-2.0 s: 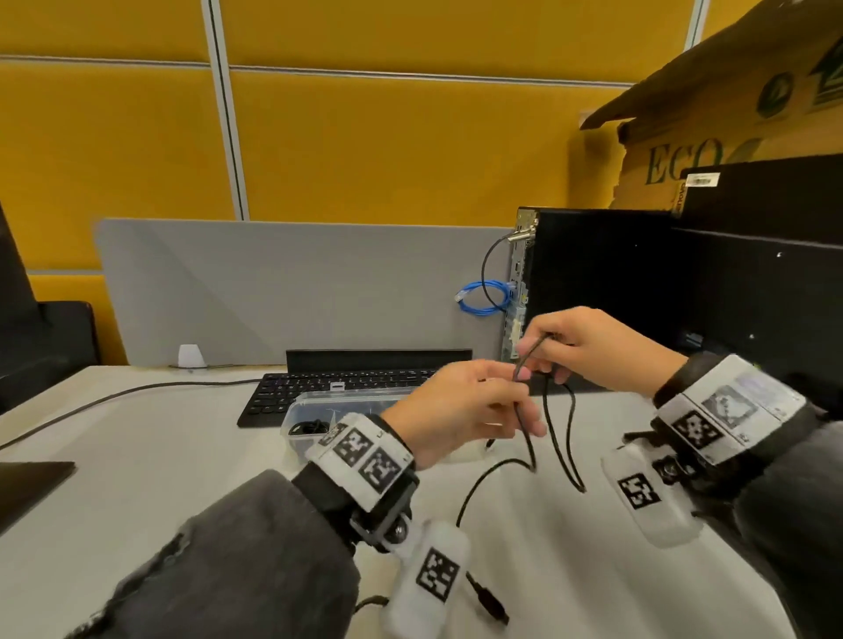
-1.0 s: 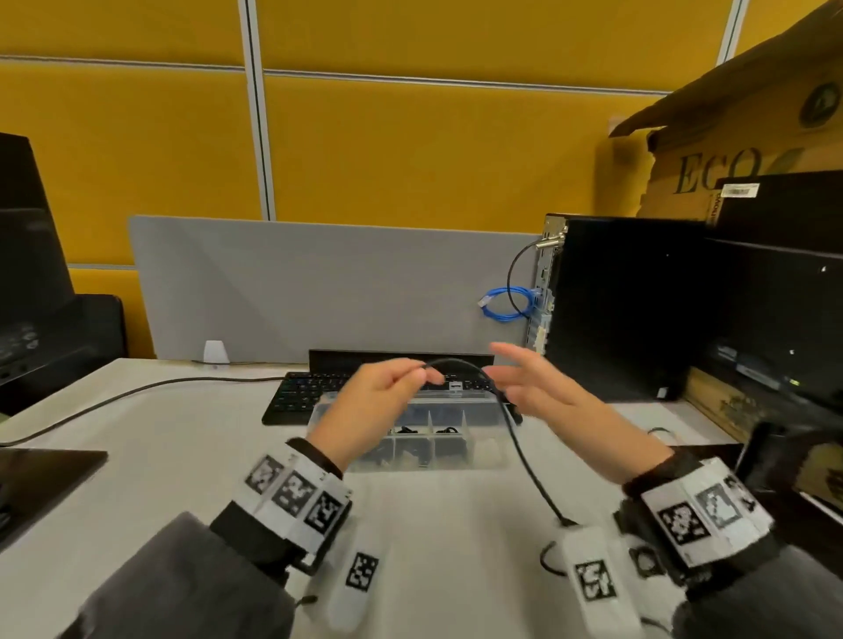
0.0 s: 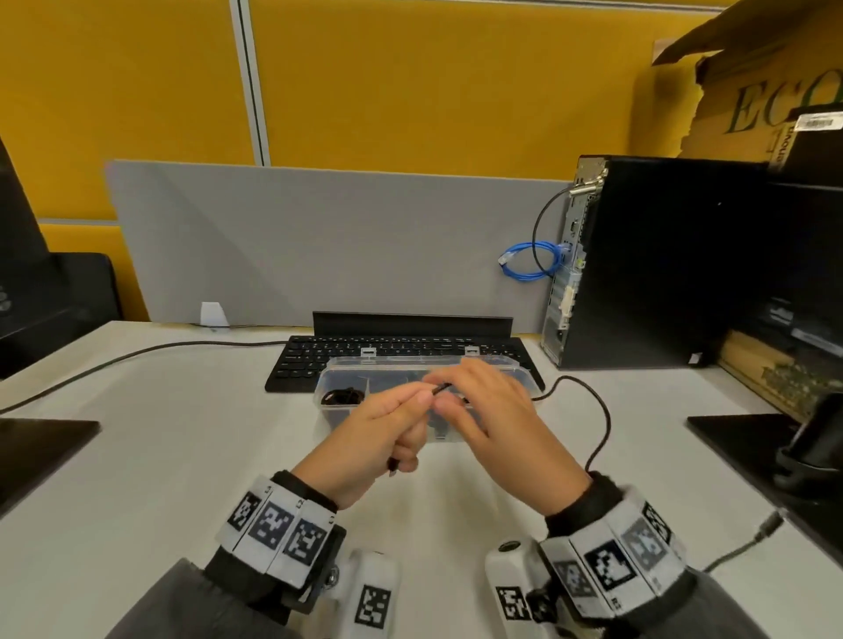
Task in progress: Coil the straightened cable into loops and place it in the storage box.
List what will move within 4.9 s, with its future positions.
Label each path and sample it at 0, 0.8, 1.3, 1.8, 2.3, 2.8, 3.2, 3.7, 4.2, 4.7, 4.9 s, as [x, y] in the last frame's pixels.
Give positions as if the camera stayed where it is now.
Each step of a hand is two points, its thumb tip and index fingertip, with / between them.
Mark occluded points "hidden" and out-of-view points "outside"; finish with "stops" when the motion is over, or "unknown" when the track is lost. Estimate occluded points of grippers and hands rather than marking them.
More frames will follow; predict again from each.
black USB cable: [553, 387] [432, 445] [426, 438] [475, 385] [442, 438] [430, 415] [436, 430] [401, 354] [432, 380] [422, 398] [397, 396]
left hand: [434, 383]/[450, 416] [434, 405]/[463, 432] [288, 326]/[322, 329] [376, 356]/[398, 389] [412, 373]/[421, 428] [412, 378]/[456, 378] [433, 388]/[462, 441] [261, 331]/[270, 353] [366, 360]/[384, 394] [404, 373]/[425, 409] [377, 363]/[419, 386]
right hand: [434, 394]/[415, 378] [443, 386]/[429, 388] [469, 483]/[477, 510] [524, 419]/[529, 337] [439, 411]/[411, 376] [431, 429]/[423, 455] [455, 370]/[450, 381] [642, 391]/[670, 427] [556, 408]/[565, 374] [418, 407]/[407, 400] [420, 404]/[402, 421]

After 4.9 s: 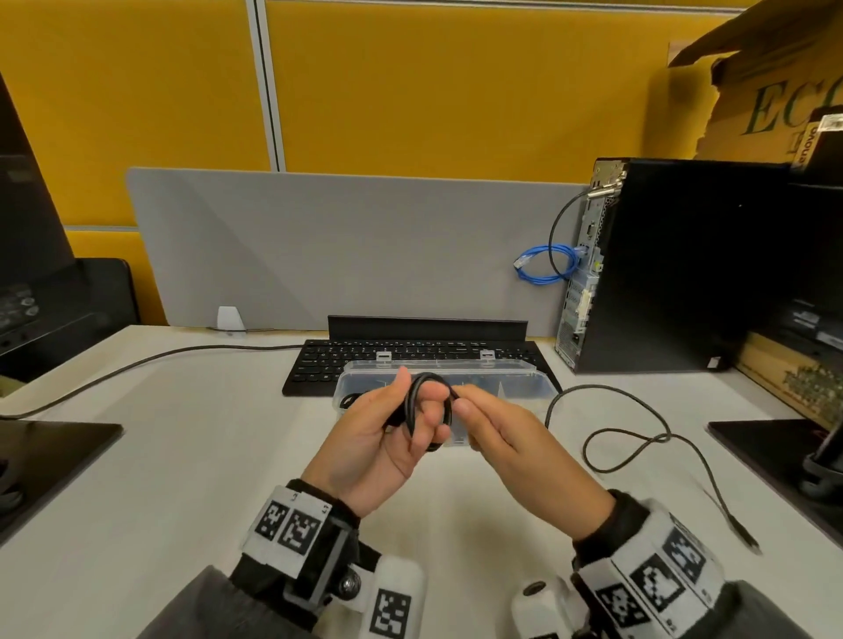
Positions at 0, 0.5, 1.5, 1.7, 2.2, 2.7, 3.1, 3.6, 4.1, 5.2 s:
black USB cable: [425, 399] [454, 437] [388, 374] [429, 394] [415, 391] [341, 372] [359, 379] [417, 397] [402, 387] [452, 428]
left hand: [404, 367]/[447, 390] [449, 391]/[487, 447] [366, 352]/[397, 382] [411, 371]/[438, 415] [387, 356]/[413, 403] [312, 350]/[334, 363] [334, 352]/[362, 370] [400, 365]/[429, 408] [386, 353]/[423, 345] [446, 375]/[450, 437]
right hand: [447, 407]/[430, 425] [463, 386]/[462, 391] [561, 410]/[594, 314] [494, 401]/[525, 291] [521, 382]/[507, 403] [644, 359]/[625, 395] [666, 363]/[648, 371] [493, 384]/[493, 319] [414, 452]/[402, 462] [521, 387]/[508, 400]

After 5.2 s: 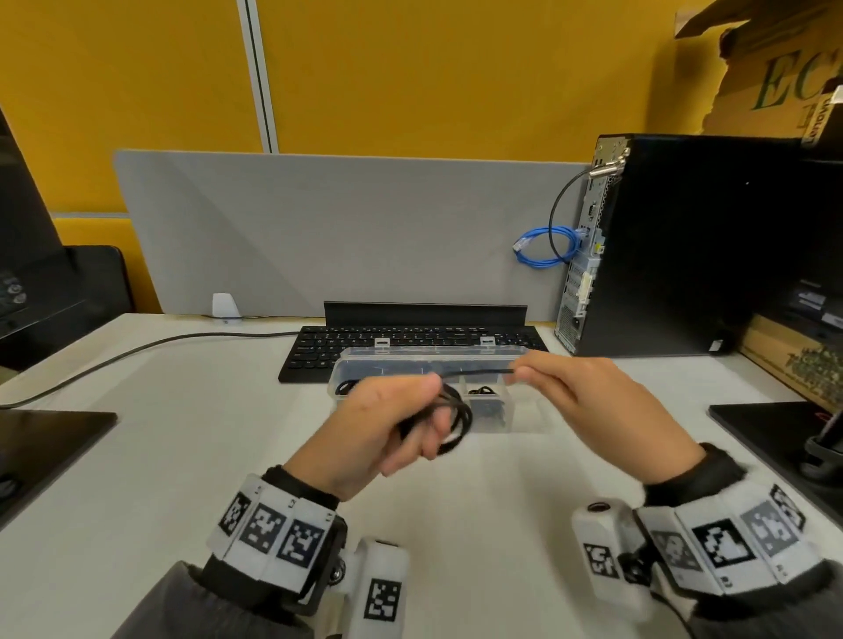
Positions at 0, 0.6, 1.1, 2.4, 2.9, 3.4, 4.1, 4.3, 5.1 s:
black USB cable: [448, 414] [431, 405] [406, 375] [433, 400] [451, 416] [431, 408] [433, 387] [435, 389] [439, 392]
left hand: [440, 359]/[445, 422] [431, 352]/[474, 415] [386, 335]/[443, 363] [416, 364]/[443, 367] [439, 371]/[477, 373] [418, 367]/[448, 375] [434, 373]/[431, 354] [442, 372]/[438, 356] [471, 397]/[454, 366]
right hand: [519, 371]/[505, 385] [470, 361]/[466, 375] [422, 418]/[432, 419] [470, 386]/[464, 399] [488, 367]/[468, 367] [437, 408]/[445, 391] [460, 393]/[460, 396] [461, 393]/[458, 399] [457, 408]/[451, 423]

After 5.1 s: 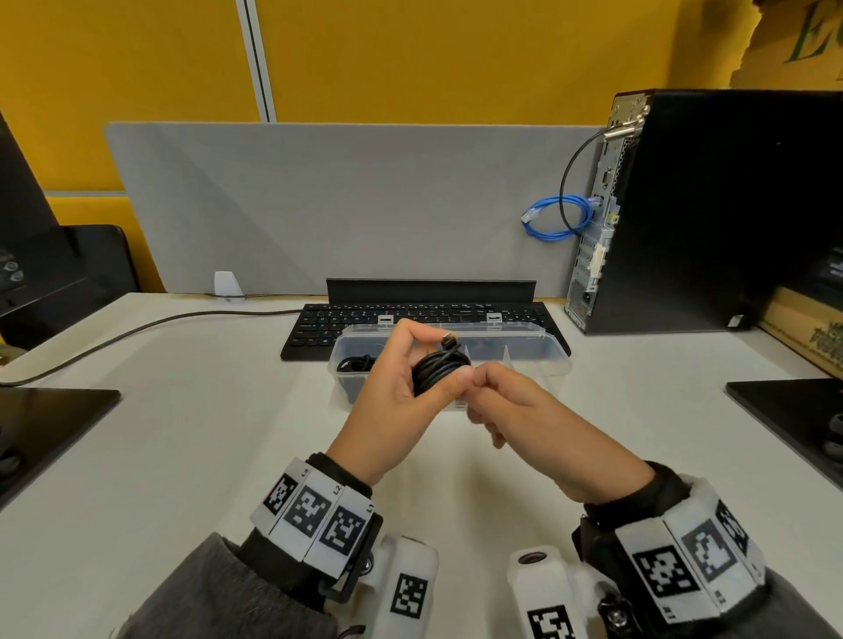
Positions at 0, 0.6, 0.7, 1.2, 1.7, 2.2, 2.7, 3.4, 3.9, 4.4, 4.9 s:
black USB cable: [440, 368] [437, 365] [436, 371] [451, 373] [437, 368] [433, 405] [453, 436] [536, 327] [523, 369] [523, 371] [533, 369]
left hand: [473, 373]/[455, 340] [440, 346]/[461, 340] [441, 346]/[461, 346] [458, 342]/[487, 337] [446, 349]/[471, 328] [486, 423]/[492, 392] [492, 485]/[491, 461] [524, 354]/[516, 335] [485, 366]/[491, 368] [483, 365]/[490, 367] [467, 366]/[480, 363]
right hand: [458, 384]/[453, 400] [465, 369]/[450, 391] [455, 377]/[449, 402] [497, 343]/[470, 336] [460, 361]/[448, 348] [444, 404]/[431, 380] [440, 419]/[423, 409] [534, 308]/[525, 300] [525, 368]/[516, 359] [534, 389]/[529, 373] [541, 355]/[531, 339]

